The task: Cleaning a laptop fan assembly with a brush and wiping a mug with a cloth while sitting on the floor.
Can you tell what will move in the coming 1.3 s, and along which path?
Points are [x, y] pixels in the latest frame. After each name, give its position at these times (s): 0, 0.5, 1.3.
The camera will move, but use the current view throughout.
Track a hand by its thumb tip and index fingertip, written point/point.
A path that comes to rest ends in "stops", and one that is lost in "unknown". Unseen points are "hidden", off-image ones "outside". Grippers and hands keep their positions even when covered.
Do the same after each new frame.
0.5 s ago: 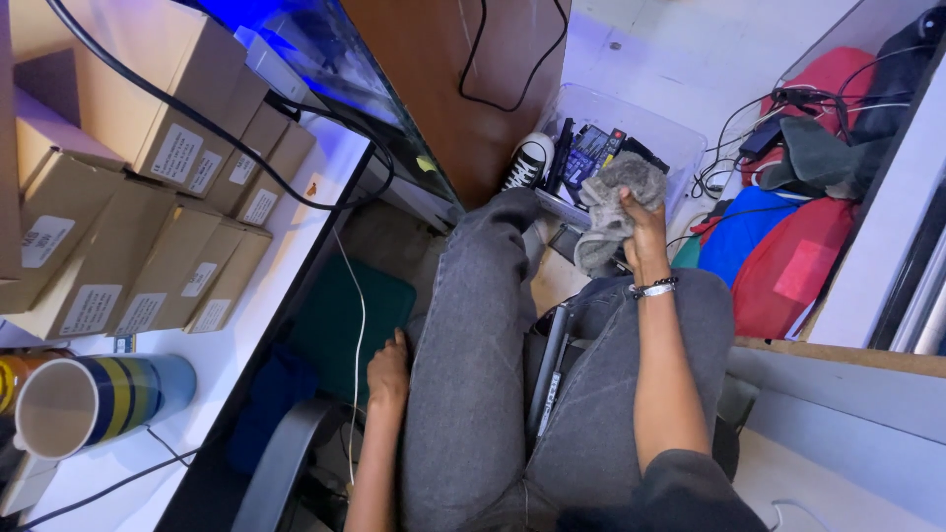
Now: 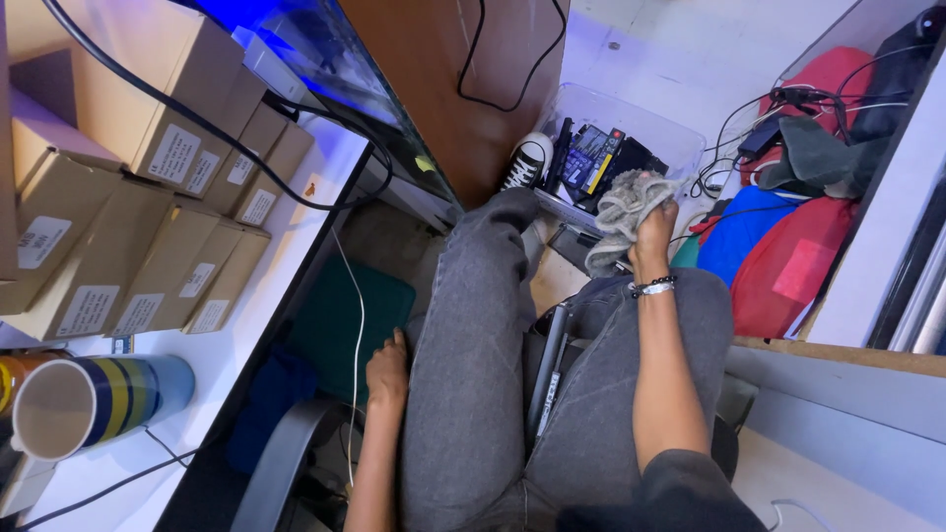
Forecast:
gray cloth: [628, 211] [615, 195] [615, 183]
left hand: [389, 364]/[395, 332] [379, 361]/[384, 322] [584, 187]/[571, 193]
right hand: [651, 185]/[641, 180] [592, 207]/[627, 177] [606, 212]/[629, 184]

